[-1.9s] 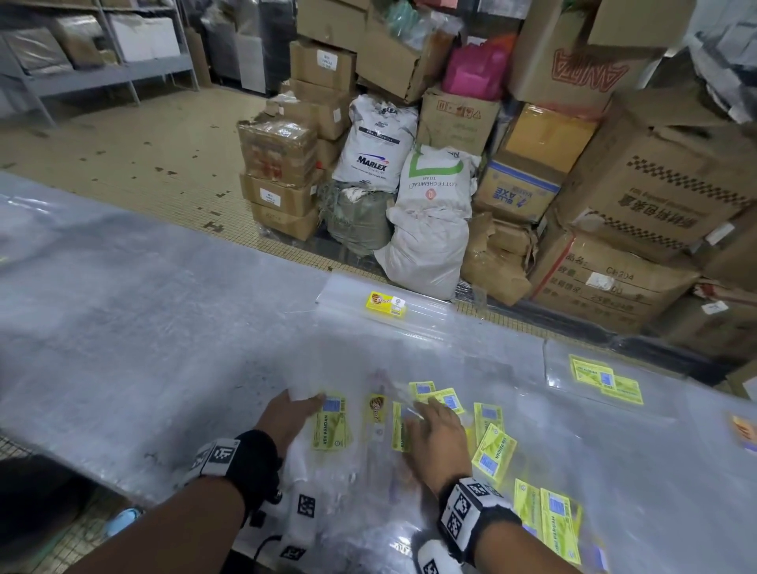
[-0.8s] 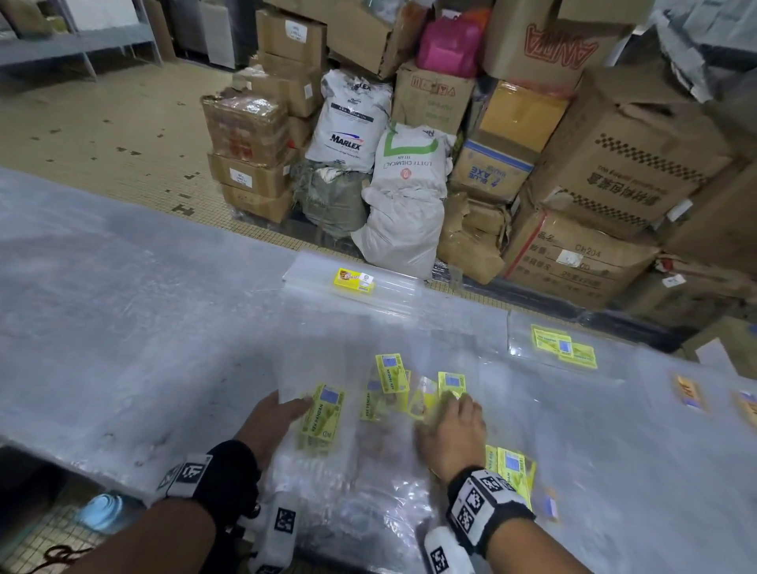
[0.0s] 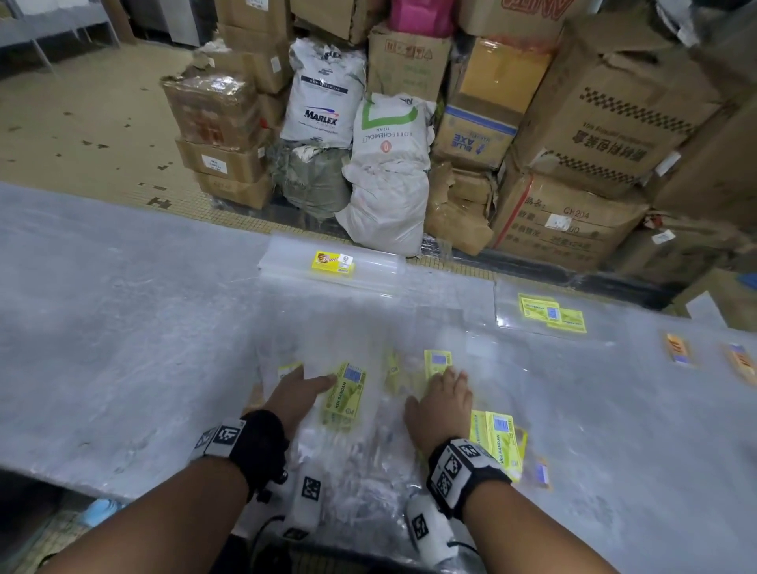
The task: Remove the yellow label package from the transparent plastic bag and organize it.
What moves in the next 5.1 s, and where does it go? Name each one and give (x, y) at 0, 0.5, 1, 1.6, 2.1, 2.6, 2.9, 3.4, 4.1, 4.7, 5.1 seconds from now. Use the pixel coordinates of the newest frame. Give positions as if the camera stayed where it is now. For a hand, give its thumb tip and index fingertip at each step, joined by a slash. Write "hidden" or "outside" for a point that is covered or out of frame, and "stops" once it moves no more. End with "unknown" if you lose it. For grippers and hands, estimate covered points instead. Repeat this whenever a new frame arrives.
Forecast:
stack of clear bags with yellow-green labels: (344, 395) (339, 393) (329, 397) (343, 386) (347, 399) (343, 403) (336, 401) (333, 373) (325, 365) (315, 365) (288, 374)
clear bag with yellow-green label: (438, 366) (433, 361) (431, 370) (431, 370) (431, 370) (431, 370) (431, 370) (431, 370) (366, 350) (311, 333) (279, 341)
left hand: (337, 373)/(318, 367) (336, 372)/(331, 368) (339, 343)/(349, 360) (333, 371)/(339, 371) (340, 375)/(332, 371) (355, 376)/(365, 373) (342, 380)/(351, 381) (322, 375)/(302, 360) (319, 370)/(303, 359) (315, 358)/(316, 353) (289, 353)/(297, 365)
right hand: (413, 393)/(439, 372) (410, 382)/(407, 363) (336, 372)/(333, 355) (426, 419)/(458, 410) (450, 406)/(447, 409) (366, 351)/(359, 350) (357, 361)/(342, 357) (405, 344)/(393, 339) (427, 363)/(434, 361) (318, 373)/(323, 357) (281, 387)/(282, 371)

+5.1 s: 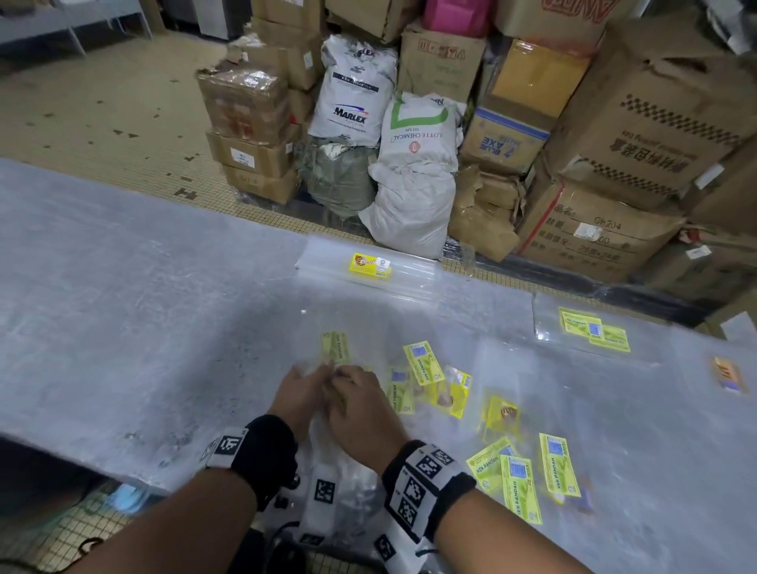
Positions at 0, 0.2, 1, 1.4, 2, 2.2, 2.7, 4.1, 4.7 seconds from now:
stack of clear bags with yellow-green labels: (331, 379) (329, 390) (321, 386) (327, 384) (316, 373) (304, 387) (281, 388) (343, 378) (402, 379)
clear bag with yellow-green label: (335, 348) (319, 351) (311, 343) (319, 341) hidden hidden hidden hidden hidden
clear bag with yellow-green label: (423, 362) (423, 362) (429, 362) (404, 332) (316, 369) hidden hidden hidden hidden
clear bag with yellow-green label: (520, 488) (520, 488) (520, 488) (520, 488) (520, 488) (520, 488) (520, 488) (520, 488) (511, 459)
left hand: (333, 357)/(339, 369) (318, 364)/(293, 364) (305, 361)/(280, 355) (313, 358)/(290, 354) (307, 339)/(316, 363) (300, 365)/(295, 364) (276, 371)/(276, 376) (348, 355)/(335, 351) (409, 361)/(397, 350)
right hand: (327, 392)/(326, 376) (364, 373)/(366, 363) (427, 379)/(445, 348) (389, 346)/(402, 325) (300, 393)/(330, 357) (320, 374)/(341, 354) (382, 395)/(396, 382) (428, 400)/(431, 393) (493, 450)/(513, 445)

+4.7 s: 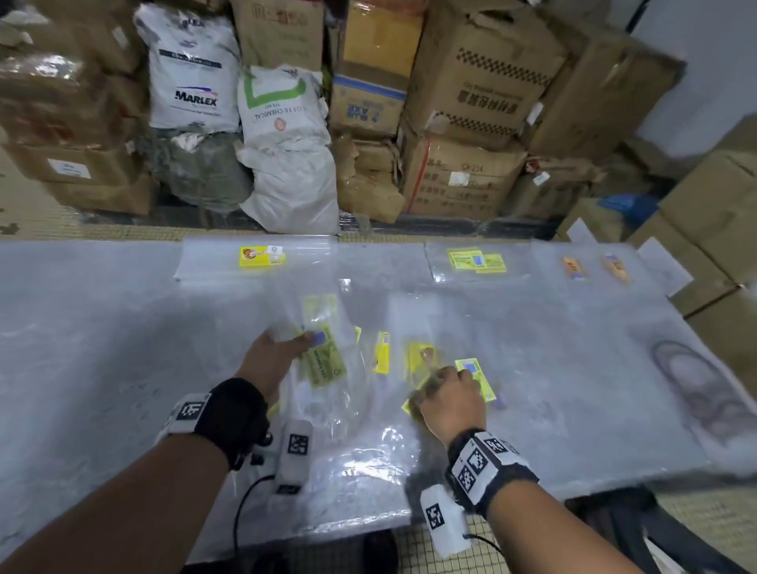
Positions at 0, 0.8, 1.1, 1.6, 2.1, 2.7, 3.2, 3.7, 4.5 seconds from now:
stack of clear bags with yellow-green labels: (322, 356) (340, 394) (336, 396) (327, 400) (324, 400) (328, 406) (325, 407) stops
clear bag with yellow-green label: (435, 391) (421, 393) (351, 368) hidden hidden hidden hidden hidden hidden
clear bag with yellow-green label: (415, 402) (415, 402) (415, 402) (420, 394) (424, 384) (438, 406) (438, 406) (435, 403) (331, 413)
left hand: (324, 337)/(310, 331) (335, 367)/(309, 366) (329, 357)/(331, 373) (309, 378)/(277, 380) (305, 372)/(274, 377) (314, 383)/(324, 380) (333, 376)/(330, 379) (308, 383)/(277, 378) (320, 372)/(308, 378)
right hand: (420, 389)/(436, 378) (412, 377)/(407, 376) (341, 390)/(335, 391) (404, 386)/(422, 367) (415, 390)/(420, 370) (318, 422)/(324, 366) (327, 404)/(323, 369) (399, 400)/(429, 368) (319, 423)/(321, 380)

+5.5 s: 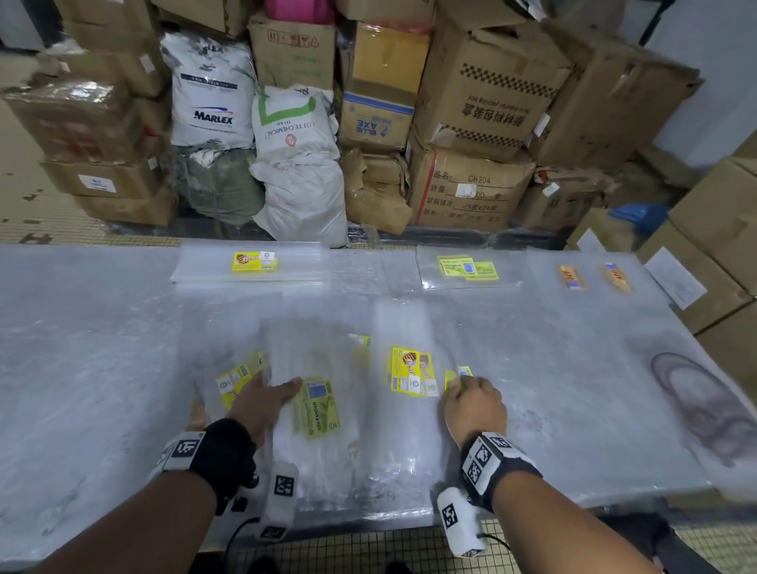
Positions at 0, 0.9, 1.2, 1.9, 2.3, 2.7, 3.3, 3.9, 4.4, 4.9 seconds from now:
stack of clear bags with yellow-green labels: (317, 407) (302, 400) (297, 402) (345, 331) (458, 314) (540, 277) (587, 298) (593, 315) (587, 313) (580, 300)
clear bag with yellow-green label: (462, 379) (302, 392) (290, 396) hidden hidden hidden hidden hidden hidden hidden
left hand: (300, 370)/(286, 369) (284, 355)/(290, 368) (300, 372)/(290, 368) (346, 305)/(338, 297) (463, 281)/(455, 283) (546, 246)/(539, 248) (580, 280)/(574, 270) (594, 304)/(606, 283) (594, 306)/(575, 280) (578, 289)/(565, 274)
right hand: (456, 383)/(462, 381) (303, 406)/(302, 397) (304, 391)/(302, 380) (382, 307)/(413, 298) (470, 281)/(483, 270) (563, 250)/(570, 239) (611, 275)/(616, 267) (595, 299)/(601, 279) (591, 299)/(600, 279) (589, 285)/(598, 269)

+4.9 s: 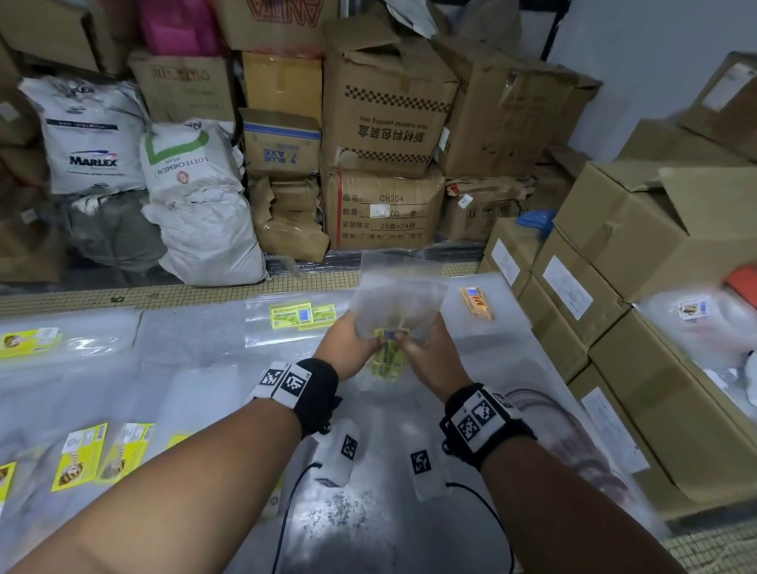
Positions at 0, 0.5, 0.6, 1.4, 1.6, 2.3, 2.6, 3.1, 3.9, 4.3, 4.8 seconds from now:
stack of clear bags with yellow-green labels: (388, 352) (387, 357) (388, 351) (381, 366) (383, 373) (365, 360) (363, 374) (356, 367) (362, 370) (366, 356) (366, 371)
left hand: (383, 339)/(375, 320) (377, 344)/(366, 321) (376, 338)/(367, 314) (371, 363)/(363, 339) (370, 370)/(365, 347) (356, 354)/(363, 335) (348, 359)/(361, 342) (331, 347)/(345, 334) (341, 379)/(326, 332) (333, 362)/(323, 342) (328, 378)/(318, 354)
right hand: (391, 333)/(408, 312) (396, 344)/(411, 318) (398, 338)/(413, 312) (384, 369)/(400, 347) (378, 378)/(394, 360) (406, 369)/(419, 346) (413, 371)/(427, 371) (422, 368)/(439, 359) (428, 377)/(432, 364) (433, 369)/(447, 350) (420, 374)/(432, 359)

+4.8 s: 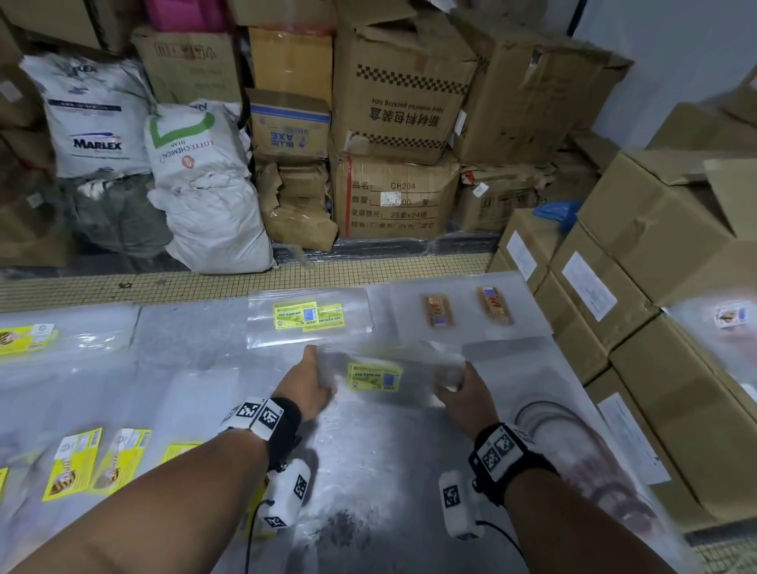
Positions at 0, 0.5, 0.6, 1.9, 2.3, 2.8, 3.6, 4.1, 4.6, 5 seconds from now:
stack of clear bags with yellow-green labels: (374, 376) (370, 355) (363, 338) (303, 313) (301, 308) stops
clear bag with yellow portrait label: (260, 511) (260, 511) (260, 511) (260, 511) (260, 511) (260, 511) (275, 504) (249, 516) (47, 539) outside
left hand: (333, 386)/(323, 360) (323, 365)/(318, 343) (317, 352)/(313, 330) (260, 313)/(259, 322) (222, 309)/(226, 309) (194, 378)/(197, 373) (169, 474)/(172, 461) (145, 473)/(150, 458) (91, 475)/(90, 469) outside
right hand: (432, 383)/(445, 367) (429, 361)/(443, 348) (419, 345)/(434, 326) (358, 310)/(373, 308) (335, 300)/(347, 286) (297, 396)/(315, 381) (298, 452)/(325, 434) (289, 432)/(285, 437) (152, 421)/(154, 433) (202, 476)/(244, 438)

